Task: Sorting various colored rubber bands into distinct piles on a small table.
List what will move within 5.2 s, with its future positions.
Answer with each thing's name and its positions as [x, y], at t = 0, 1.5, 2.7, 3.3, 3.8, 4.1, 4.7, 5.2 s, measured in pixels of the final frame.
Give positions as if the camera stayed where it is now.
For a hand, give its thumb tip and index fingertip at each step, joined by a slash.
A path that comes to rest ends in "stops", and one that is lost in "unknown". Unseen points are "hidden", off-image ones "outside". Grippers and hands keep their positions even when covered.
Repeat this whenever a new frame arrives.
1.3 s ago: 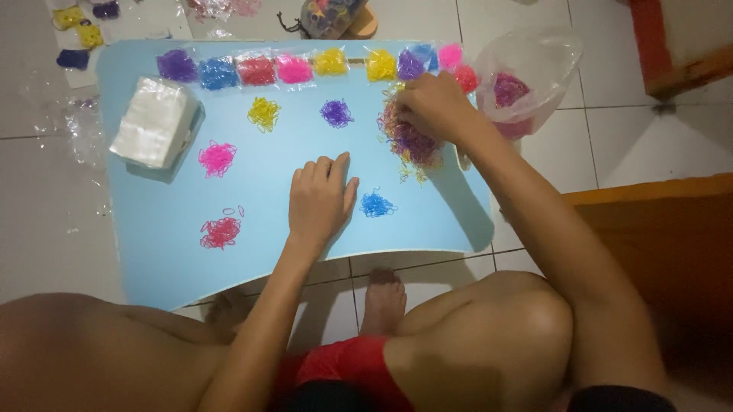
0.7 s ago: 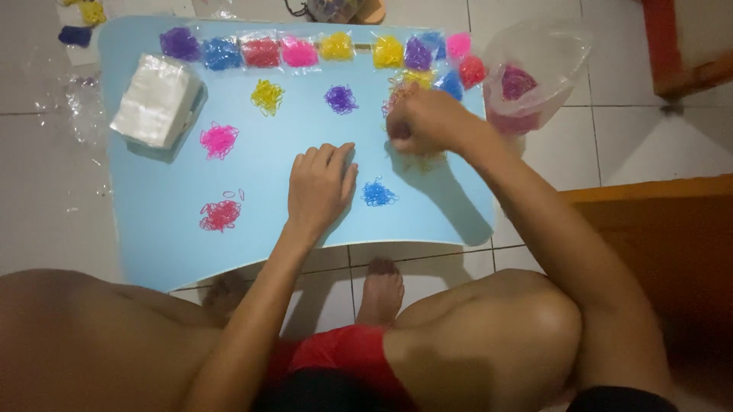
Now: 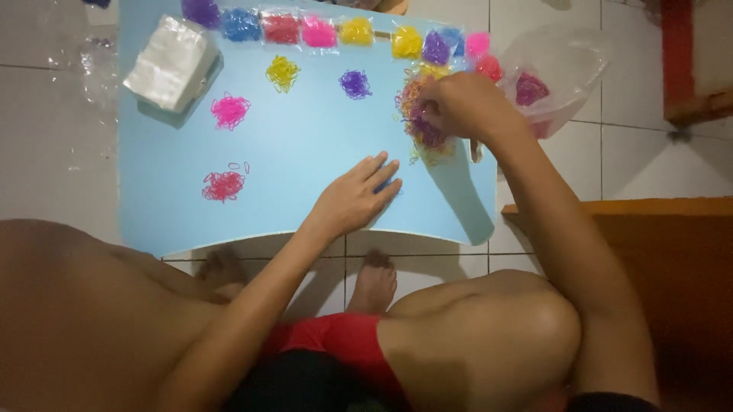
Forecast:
red rubber band: hidden hidden hidden [452, 149] [421, 154] [401, 158] [355, 165] [295, 165]
left hand: [383, 195]/[396, 177] [390, 188]/[397, 161] [395, 189]/[397, 164] [390, 181]/[392, 155] [384, 172]/[383, 145] [385, 173]/[383, 149] [350, 164]/[351, 169] [236, 163]/[228, 164]
right hand: [436, 110]/[430, 107] [453, 148]/[459, 141] [451, 142]/[454, 141] [454, 140]/[467, 138] [467, 145]/[467, 136] [462, 139]/[469, 137] [367, 162]/[365, 163] [428, 96]/[423, 91]

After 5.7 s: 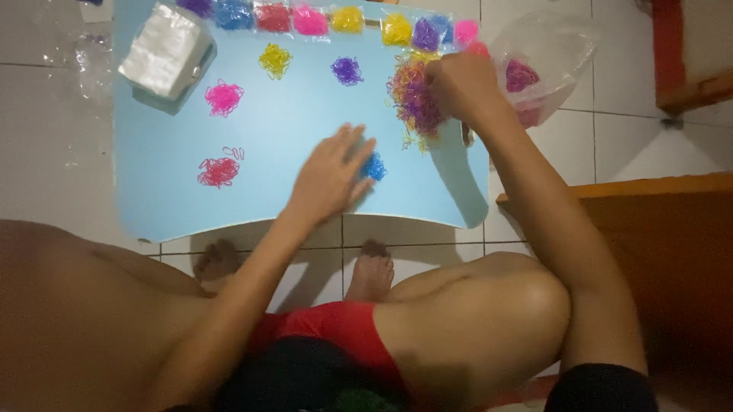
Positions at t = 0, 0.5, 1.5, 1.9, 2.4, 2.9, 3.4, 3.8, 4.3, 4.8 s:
left hand: [375, 179]/[373, 138] [380, 193]/[377, 151] [381, 190]/[378, 149] [380, 190]/[379, 149] [380, 191]/[379, 149] [380, 191]/[379, 150] [379, 191]/[379, 151] [361, 151]/[354, 123] [348, 134]/[347, 128] [362, 136]/[360, 117]
right hand: [440, 88]/[436, 81] [411, 75]/[419, 71] [410, 88]/[409, 87] [398, 113]/[392, 107] [392, 111]/[384, 105] [390, 111]/[384, 111] [401, 105]/[384, 97] [374, 124]/[365, 104] [370, 128]/[361, 110] [376, 122]/[373, 105]

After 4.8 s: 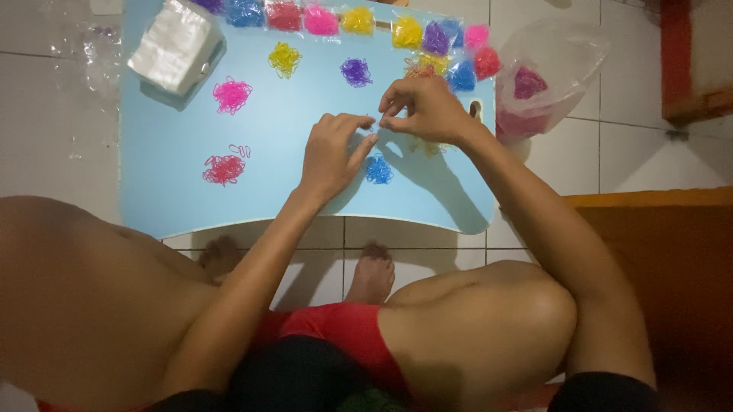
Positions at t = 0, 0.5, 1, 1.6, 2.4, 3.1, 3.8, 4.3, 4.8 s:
pink rubber band: [378, 124] [361, 127] hidden hidden hidden hidden hidden hidden hidden
left hand: [372, 140]/[371, 121] [356, 126]/[356, 125] [242, 93]/[240, 87] [293, 110]/[295, 87] [372, 160]/[377, 136] [331, 114]/[331, 107] [289, 117]/[300, 99] [290, 117]/[292, 93] [311, 119]/[308, 95]
right hand: [386, 127]/[384, 110] [370, 129]/[365, 118] [377, 119]/[365, 115] [422, 86]/[422, 82] [398, 99]/[401, 95] [364, 115]/[358, 108] [384, 111]/[378, 103] [383, 114]/[377, 105] [384, 122]/[373, 115]

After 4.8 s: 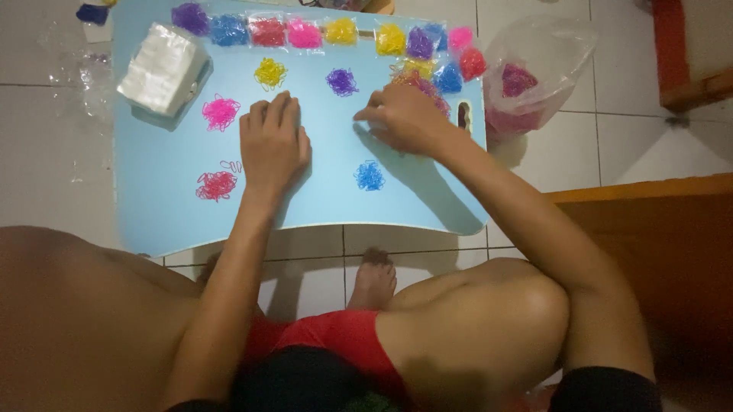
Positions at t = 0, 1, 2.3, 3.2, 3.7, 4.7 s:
left hand: [301, 127]/[296, 104] [330, 145]/[329, 121] stops
right hand: [373, 125]/[362, 120] [374, 111]/[344, 100] [413, 148]/[410, 143] [402, 115]/[404, 109] [408, 114]/[409, 112] [402, 116]/[400, 112]

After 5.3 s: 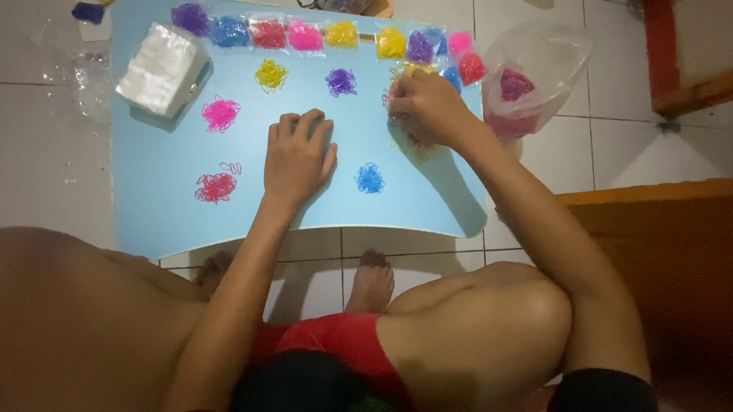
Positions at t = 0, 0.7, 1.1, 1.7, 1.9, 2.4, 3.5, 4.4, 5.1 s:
pile of mixed-color rubber bands: [409, 119] [409, 119] [409, 119] [414, 100] [414, 102] [407, 103] [417, 95] [409, 95] [408, 91]
left hand: [329, 145]/[327, 122] [375, 184]/[375, 152] [376, 179]/[373, 156] stops
right hand: [401, 112]/[392, 110] [434, 86]/[432, 75] [455, 152]/[449, 137] [412, 131]/[423, 103] [425, 111]/[423, 101] [383, 124]/[380, 77] [420, 86]/[426, 79] stops

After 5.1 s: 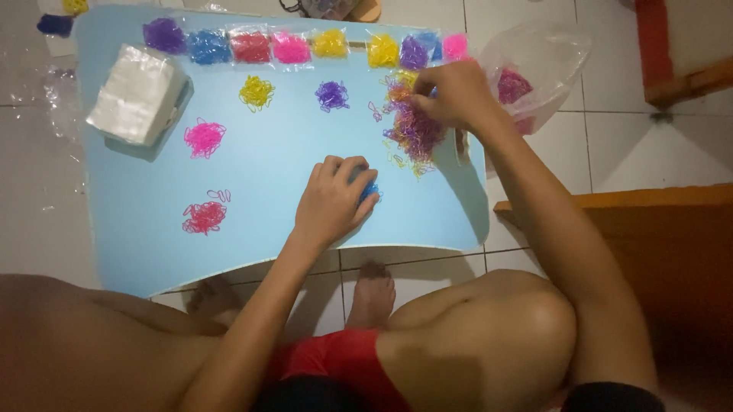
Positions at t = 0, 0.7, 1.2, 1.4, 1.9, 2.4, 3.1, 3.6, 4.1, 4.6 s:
left hand: [373, 194]/[371, 173] [372, 194]/[370, 173] [372, 194]/[370, 173] [373, 195]/[371, 174] [374, 194]/[371, 172] [374, 194]/[371, 172] [373, 193]/[371, 174] [339, 169]/[348, 151] [374, 198]/[373, 190] [372, 193]/[375, 186]
right hand: [416, 97]/[419, 89] [409, 105]/[415, 102] [416, 105]/[413, 93] [411, 101]/[409, 93] [399, 108]/[407, 100] [410, 101]/[417, 99] [401, 98]/[398, 101] [381, 156]/[377, 157] [401, 127]/[399, 125] [423, 130]/[411, 126]

